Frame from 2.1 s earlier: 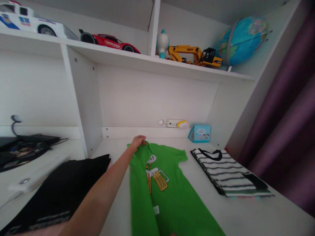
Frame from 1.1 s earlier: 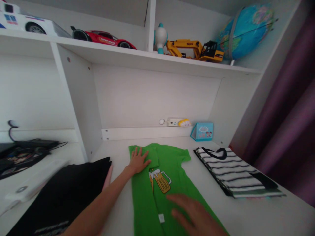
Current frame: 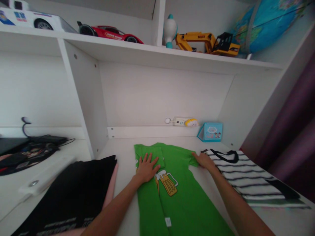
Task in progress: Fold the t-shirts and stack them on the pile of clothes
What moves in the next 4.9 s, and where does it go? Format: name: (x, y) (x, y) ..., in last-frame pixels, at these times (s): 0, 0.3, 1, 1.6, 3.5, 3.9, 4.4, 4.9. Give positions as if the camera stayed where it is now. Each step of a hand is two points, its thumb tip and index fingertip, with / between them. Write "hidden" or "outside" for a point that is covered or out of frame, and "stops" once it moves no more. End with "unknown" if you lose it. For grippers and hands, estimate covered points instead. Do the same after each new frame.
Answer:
green t-shirt with beer mug print: (172, 188) (172, 188) (168, 188) (168, 195) (170, 213) (161, 182) (159, 178) (158, 178)
left hand: (160, 166)/(158, 158) (160, 167)/(158, 158) (147, 153)/(148, 149) (151, 155)/(152, 152) (140, 211)/(144, 202) (145, 160)/(145, 160) (143, 160)/(144, 155) (142, 160)/(143, 158)
right hand: (194, 157)/(196, 158) (190, 153)/(191, 153) (161, 149)/(158, 143) (213, 221)/(213, 218) (215, 221)/(206, 215) (171, 157)/(171, 156) (173, 156)/(173, 154) (172, 159)/(173, 155)

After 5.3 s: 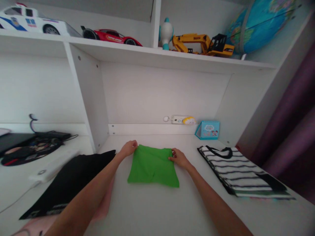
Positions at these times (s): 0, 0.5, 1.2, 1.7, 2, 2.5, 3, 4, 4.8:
green t-shirt with beer mug print: (154, 166) (154, 170) (155, 175) (155, 172) (157, 154) (165, 175) (164, 177) (165, 178) (205, 162)
left hand: (137, 148)/(139, 148) (128, 187)/(127, 189) (149, 181)/(149, 162) (138, 155)/(141, 149) (142, 139)/(142, 137) (160, 212)/(167, 188) (157, 169)/(159, 164) (144, 171)/(142, 170) (189, 164)/(181, 148)
right hand: (169, 155)/(170, 152) (176, 193)/(182, 198) (169, 171)/(168, 162) (166, 154)/(166, 151) (177, 140)/(176, 138) (188, 177)/(180, 171) (152, 233)/(145, 216) (179, 169)/(182, 169) (222, 155)/(221, 154)

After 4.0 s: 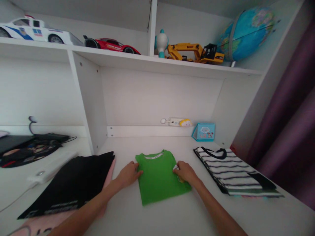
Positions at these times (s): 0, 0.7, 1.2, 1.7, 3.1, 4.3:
green t-shirt with beer mug print: (160, 177) (196, 161) (231, 164) (224, 167) (228, 166) (228, 166)
black t-shirt with white lettering: (74, 182) (74, 182) (74, 182) (74, 182) (140, 163) (162, 118)
left hand: (141, 171)/(140, 169) (183, 162)/(177, 148) (220, 165)/(207, 151) (126, 151)/(125, 143) (155, 148)/(150, 150) (121, 102)/(125, 96)
right hand: (175, 168)/(178, 168) (215, 154)/(215, 153) unknown

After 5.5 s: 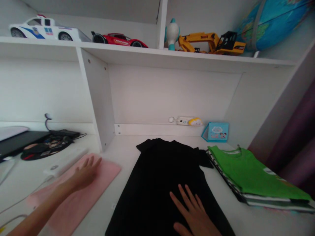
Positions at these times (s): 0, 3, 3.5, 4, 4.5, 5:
black t-shirt with white lettering: (167, 184) (172, 181) (172, 179) (171, 179) (168, 178) (171, 178)
pink t-shirt: (79, 193) (81, 180) stops
left hand: (100, 169)/(105, 158) (151, 135)/(150, 130) (152, 148)/(151, 142) (154, 151)/(155, 146) (154, 152)/(154, 145) (157, 154)/(155, 146)

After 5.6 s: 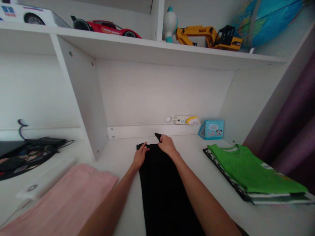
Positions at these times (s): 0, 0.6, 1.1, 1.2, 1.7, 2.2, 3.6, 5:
black t-shirt with white lettering: (166, 186) (170, 199) (169, 203) (166, 196) (162, 179) (161, 179) hidden hidden
left hand: (145, 147)/(146, 142) (149, 152)/(150, 148) (148, 152)/(148, 149) (147, 153)/(148, 149) (146, 152)/(147, 150) (142, 153)/(144, 147) unknown
right hand: (158, 143)/(160, 141) (213, 223)/(208, 212) outside (189, 196)/(189, 201) (164, 142)/(164, 140) (161, 141)/(162, 138) unknown

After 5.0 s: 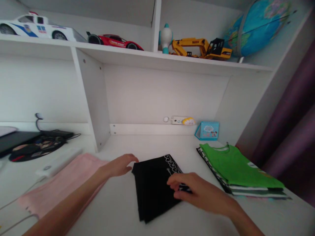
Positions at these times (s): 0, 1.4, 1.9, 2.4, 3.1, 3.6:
black t-shirt with white lettering: (157, 186) (179, 183) (242, 160) (234, 169) (239, 173) (239, 173)
pink t-shirt: (64, 184) (64, 184) (64, 184) (64, 184) (121, 191) (152, 157)
left hand: (133, 168)/(140, 165) (155, 180)/(155, 165) unknown
right hand: (176, 190)/(169, 185) (183, 167)/(180, 162) (252, 150)/(253, 144) (217, 155)/(217, 152) (140, 175)/(138, 166) (179, 128)/(168, 123)

